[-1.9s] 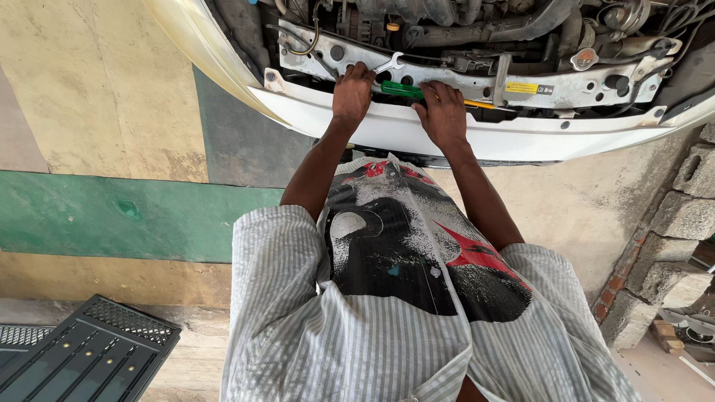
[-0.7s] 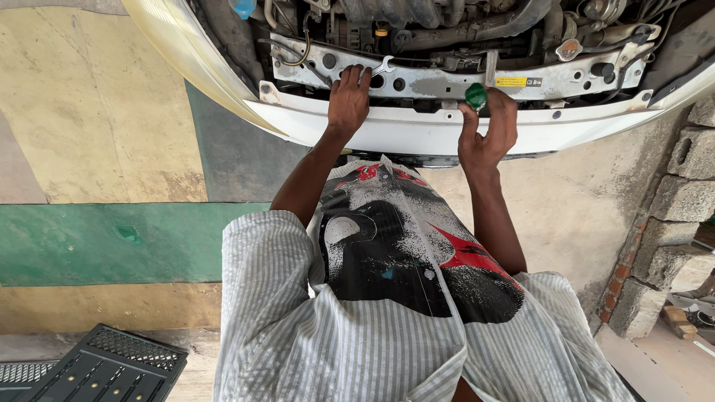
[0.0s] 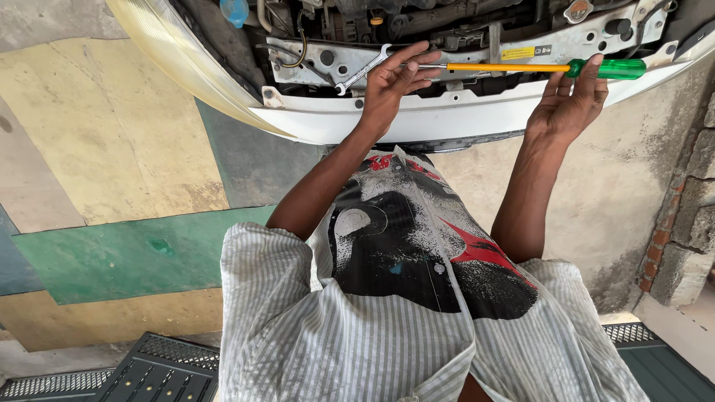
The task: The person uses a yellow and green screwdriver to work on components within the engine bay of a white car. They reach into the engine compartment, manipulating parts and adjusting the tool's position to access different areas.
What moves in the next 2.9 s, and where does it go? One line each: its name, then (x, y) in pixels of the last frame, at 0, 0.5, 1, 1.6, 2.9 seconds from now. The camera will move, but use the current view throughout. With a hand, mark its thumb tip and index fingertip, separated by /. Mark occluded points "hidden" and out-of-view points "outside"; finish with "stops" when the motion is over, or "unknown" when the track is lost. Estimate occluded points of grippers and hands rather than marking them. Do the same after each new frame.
green screwdriver handle: (607, 69) (654, 111) outside (653, 57) (626, 75)
yellow screwdriver shaft: (497, 68) (515, 104) (541, 135) (483, 55) (469, 74)
left hand: (415, 66)/(426, 45) (459, 103)/(457, 91) (548, 139)/(528, 144) (452, 49)/(463, 23) (451, 76)/(451, 65)
right hand: (605, 62)/(596, 70) (655, 102)/(651, 93) outside (669, 53)/(666, 30) (638, 76)/(642, 54)

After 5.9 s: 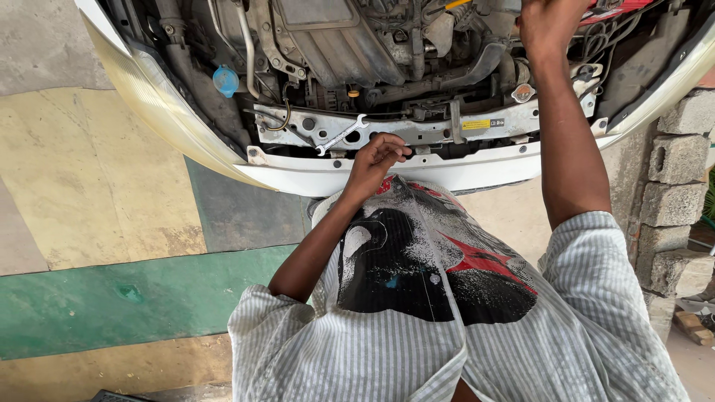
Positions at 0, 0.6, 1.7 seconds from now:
green screwdriver handle: hidden outside (463, 44)
yellow screwdriver shaft: (458, 4) (482, 4) (439, 35)
left hand: (399, 152)/(402, 146) (395, 152)/(398, 147) (415, 63)/(422, 34)
right hand: outside outside (451, 41)/(471, 21)

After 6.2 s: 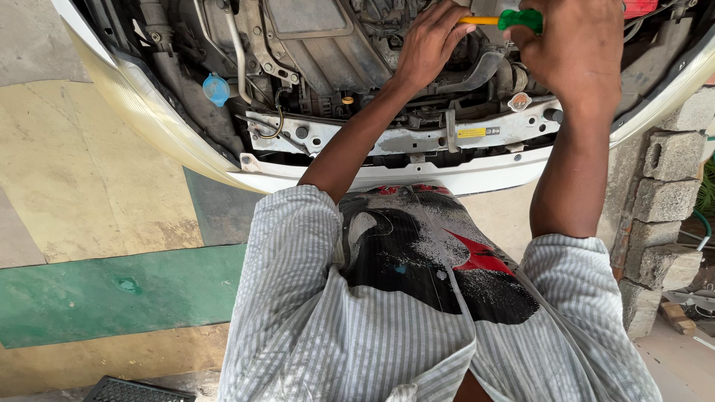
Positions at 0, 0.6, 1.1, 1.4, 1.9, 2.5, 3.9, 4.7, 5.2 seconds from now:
green screwdriver handle: (523, 20) (637, 173) (441, 160) (451, 156) (450, 156) (446, 159) (457, 126) (469, 23) (465, 3)
yellow screwdriver shaft: (474, 20) (314, 95) (342, 86) (342, 88) (317, 95) (345, 102) (424, 73) outside outside
left hand: (472, 28)/(470, 13) (306, 20)/(318, 52) (275, 36)/(298, 65) (265, 51)/(307, 78) (257, 90)/(313, 108) (274, 79)/(324, 101) (416, 53)/(431, 40) outside unknown
right hand: (520, 30)/(530, 4) (616, 170)/(617, 166) (416, 165)/(428, 138) (422, 161)/(435, 133) (427, 161)/(436, 134) (426, 165)/(432, 138) (443, 137)/(448, 110) (466, 31)/(469, 6) (471, 11)/outside

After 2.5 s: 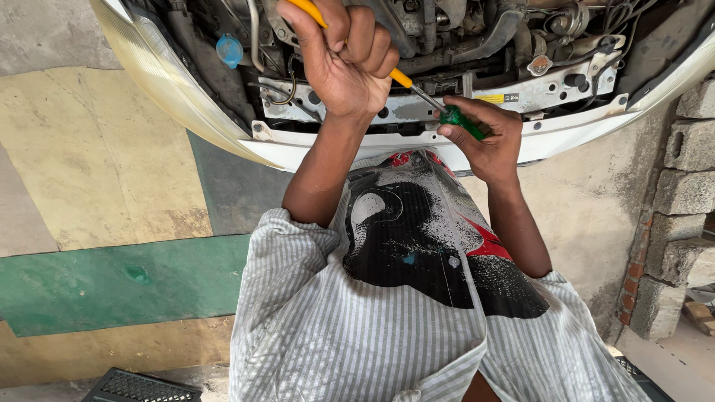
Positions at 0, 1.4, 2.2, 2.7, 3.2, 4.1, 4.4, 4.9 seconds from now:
green screwdriver handle: (461, 122) (473, 90) outside outside outside outside outside outside
yellow screwdriver shaft: (357, 47) (440, 31) outside outside outside outside outside hidden
left hand: (283, 17)/(336, 45) (433, 9)/outside outside unknown
right hand: (439, 128)/(447, 99) (458, 102)/(464, 73) outside outside outside outside outside outside

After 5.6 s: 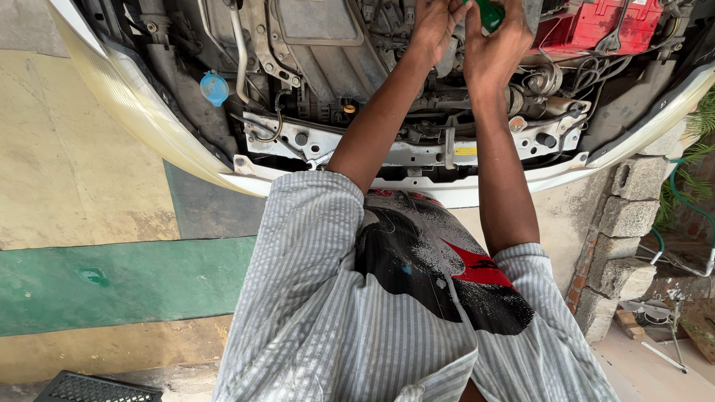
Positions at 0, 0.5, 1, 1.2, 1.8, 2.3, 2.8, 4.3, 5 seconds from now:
green screwdriver handle: (489, 13) (450, 3) outside (461, 7) (463, 12) (458, 11) (440, 2) (457, 14) (461, 2)
yellow screwdriver shaft: hidden hidden hidden hidden hidden outside hidden (446, 2) outside
left hand: outside outside (433, 5)/outside outside/(445, 6) outside/(449, 7) outside outside/(445, 2) outside outside
right hand: (472, 3)/outside outside (447, 3)/outside (453, 6)/outside (455, 9)/outside (455, 19)/outside (441, 6)/(444, 3) (452, 18)/(463, 15) (460, 27)/(470, 5)

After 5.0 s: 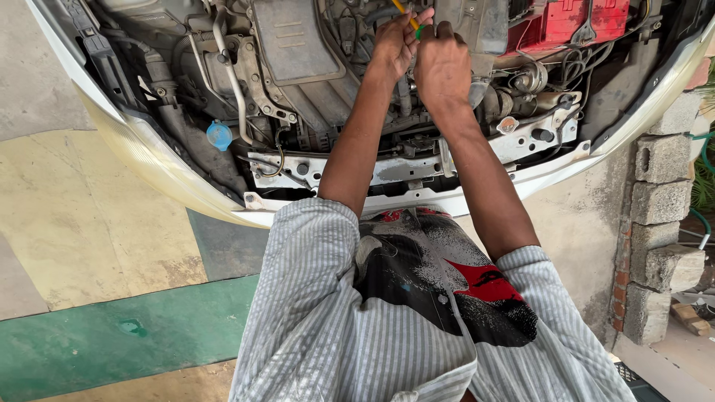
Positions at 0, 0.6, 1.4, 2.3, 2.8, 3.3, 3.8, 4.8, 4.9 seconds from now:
green screwdriver handle: (422, 33) (422, 39) (413, 39) (430, 51) (428, 48) (421, 45) (419, 44) (426, 48) (425, 48)
left hand: (409, 9)/(417, 15) (407, 4)/(416, 12) (407, 9)/(418, 14) (412, 13)/(416, 18) (412, 13)/(415, 19) (403, 11)/(409, 15) (405, 15)/(411, 16) (416, 20)/(418, 23) (415, 22)/(417, 25)
right hand: (426, 54)/(431, 34) (414, 41)/(427, 27) (402, 52)/(422, 36) (421, 51)/(434, 38) (423, 50)/(429, 38) (407, 57)/(432, 29) (410, 61)/(424, 36) (420, 66)/(430, 46) (420, 67)/(431, 48)

